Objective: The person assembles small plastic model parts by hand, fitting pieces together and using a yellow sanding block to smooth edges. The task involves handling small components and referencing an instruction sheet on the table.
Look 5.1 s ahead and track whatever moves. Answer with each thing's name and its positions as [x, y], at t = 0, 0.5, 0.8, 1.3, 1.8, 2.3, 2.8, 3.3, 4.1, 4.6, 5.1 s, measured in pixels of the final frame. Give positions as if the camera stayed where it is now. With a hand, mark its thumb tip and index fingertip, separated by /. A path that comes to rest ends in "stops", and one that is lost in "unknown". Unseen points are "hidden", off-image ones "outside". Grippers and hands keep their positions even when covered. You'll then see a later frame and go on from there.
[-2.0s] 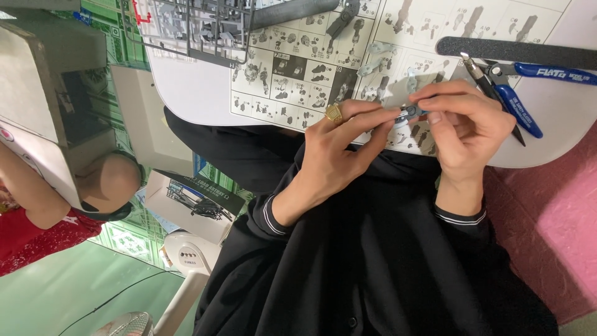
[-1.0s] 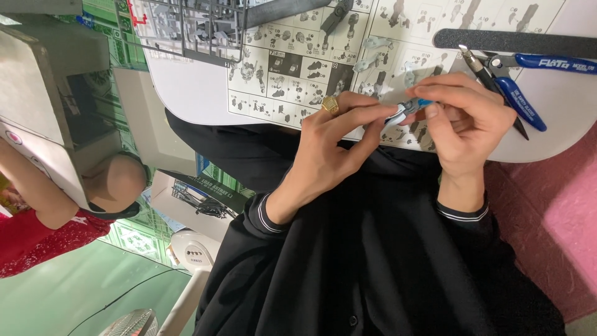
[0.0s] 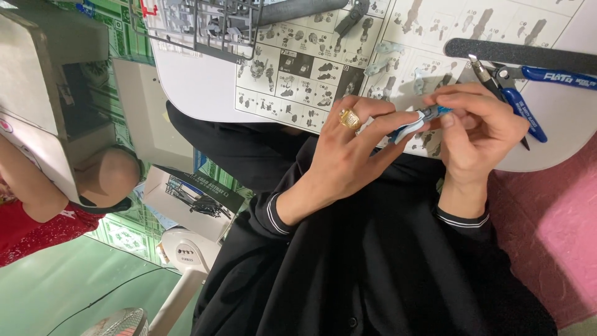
gray, blue and white model limb assembly: [417, 121] [419, 116] [408, 120] [396, 126] [413, 155] [424, 185] [435, 209] [435, 227] [419, 207] [414, 204] [402, 223]
left hand: [410, 127]/[412, 115] [399, 123]/[409, 113] [392, 123]/[399, 124] [388, 144]/[381, 115] [394, 173]/[394, 147] [401, 198]/[402, 178] [404, 224]/[405, 208] [400, 237]/[408, 227] [398, 223]/[403, 203] [389, 232]/[391, 201] [387, 250]/[392, 220]
right hand: [443, 106]/[439, 99] [440, 108]/[440, 99] [429, 119]/[432, 113] [416, 132]/[428, 113] [406, 157]/[427, 133] [410, 191]/[424, 164] [413, 204]/[435, 184] [421, 226]/[440, 204] [413, 197]/[423, 185] [410, 212]/[427, 195] [406, 229]/[413, 213]

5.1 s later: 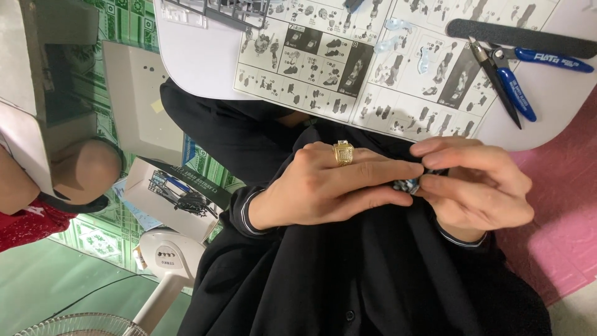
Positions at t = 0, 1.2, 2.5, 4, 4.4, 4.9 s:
gray, blue and white model limb assembly: [417, 177] [435, 212] [460, 206] [454, 220] [438, 235] [434, 223]
left hand: [404, 202]/[413, 166] [413, 265]/[403, 262] [417, 243]/[417, 232] [409, 255]/[412, 241] [406, 260]/[412, 241] [407, 253]/[408, 237]
right hand: [418, 188]/[424, 173] [422, 236]/[460, 229] [433, 227]/[496, 214] [444, 228]/[504, 149] [437, 247]/[460, 214] [421, 236]/[439, 224]

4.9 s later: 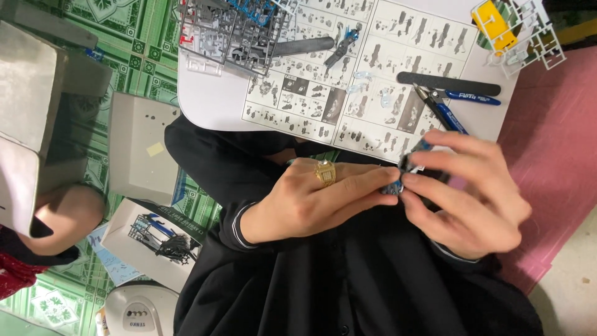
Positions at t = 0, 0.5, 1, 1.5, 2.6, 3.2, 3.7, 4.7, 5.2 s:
gray, blue and white model limb assembly: [406, 168] [402, 161] [406, 161] [422, 167] [406, 156] [398, 149] [371, 136] [313, 127] [308, 140]
pale blue-white parts runner: [521, 35] [521, 35] [521, 35] [521, 35] [521, 35] [521, 35] [521, 35] [520, 19] outside
left hand: [391, 200]/[389, 168] [386, 193]/[386, 168] [392, 193]/[389, 172] [393, 197]/[401, 174] [380, 179]/[384, 163] [370, 173]/[372, 154] [364, 143]/[369, 121] [312, 140]/[309, 120] [312, 151]/[306, 136]
right hand: [399, 185]/[410, 171] [400, 178]/[402, 169] [401, 181]/[411, 175] [397, 188]/[419, 146] [389, 173]/[405, 147] [406, 154]/[410, 122] [390, 133]/[388, 130] [475, 48]/[487, 27] [386, 29]/[384, 11]

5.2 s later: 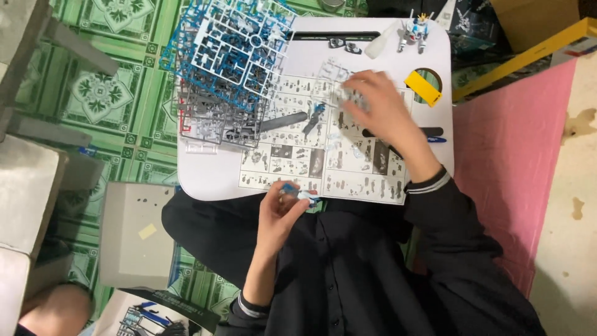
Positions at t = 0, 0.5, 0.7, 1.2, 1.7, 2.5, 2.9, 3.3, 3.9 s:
gray, blue and white model limb assembly: [300, 194] [293, 187] [299, 188] [323, 196] [329, 201] [327, 196] [326, 198] [326, 195] [336, 195]
yellow plastic tool: [423, 88] [421, 86] [390, 135] [364, 193] [367, 195] [365, 191] [378, 197] [378, 204] [359, 201]
pale blue-white parts runner: [343, 86] [350, 114] stops
left hand: [306, 204]/[298, 191] [290, 189]/[294, 180] [297, 193]/[301, 187] [318, 198]/[328, 198] [328, 205]/[330, 210] [324, 199]/[332, 189] [320, 200]/[330, 191] [324, 200]/[324, 190] [336, 210]/[327, 199]
right hand: [345, 101]/[341, 89] [429, 88]/[426, 81] [398, 138]/[399, 148] [359, 198]/[361, 188] [365, 203]/[363, 190] [363, 201]/[359, 190] [375, 200]/[376, 192] [377, 202]/[377, 197] [364, 204]/[364, 204]

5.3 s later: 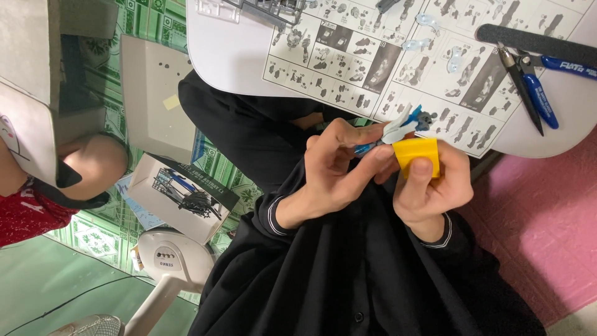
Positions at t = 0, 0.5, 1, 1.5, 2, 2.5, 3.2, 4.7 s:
gray, blue and white model limb assembly: [394, 133] [399, 128] [398, 139] [400, 143] [403, 138] [403, 136] [407, 137] [408, 132]
yellow plastic tool: [417, 157] [449, 151] [448, 170] [434, 167] [424, 164] [422, 163] [425, 162] [428, 157]
left hand: [386, 153]/[370, 145] [386, 145]/[395, 111] [393, 159]/[393, 119] [401, 166]/[390, 130] [384, 156]/[390, 131] [383, 153]/[390, 131] [385, 155]/[393, 144] [393, 152]/[397, 126]
right hand: [420, 161]/[407, 152] [452, 155]/[452, 134] [451, 172]/[467, 132] [436, 171]/[453, 133] [419, 166]/[436, 132] [421, 164]/[430, 134] [423, 161]/[414, 158] [424, 156]/[427, 134]

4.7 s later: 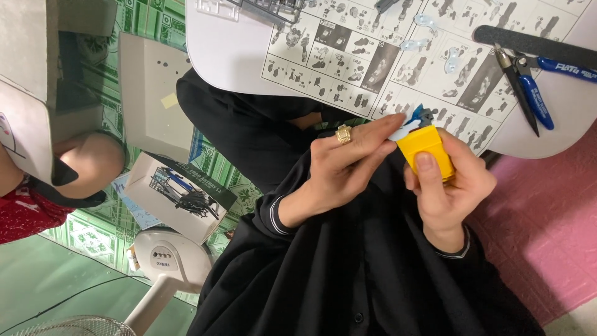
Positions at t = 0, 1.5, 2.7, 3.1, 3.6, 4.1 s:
gray, blue and white model limb assembly: [406, 129] [422, 116] [415, 114] [405, 110] [412, 128] [414, 136]
yellow plastic tool: [425, 154] [439, 142] [427, 146] [441, 156] [440, 160] [445, 165]
left hand: [391, 148]/[395, 123] [411, 140]/[414, 107] [400, 139]/[405, 108] [383, 128]/[401, 89] [395, 150]/[402, 113] [398, 155]/[404, 126]
right hand: [422, 153]/[425, 132] [442, 140]/[436, 121] [435, 141]/[424, 126] [426, 153]/[447, 140] [447, 152]/[443, 141] [422, 156]/[421, 161]

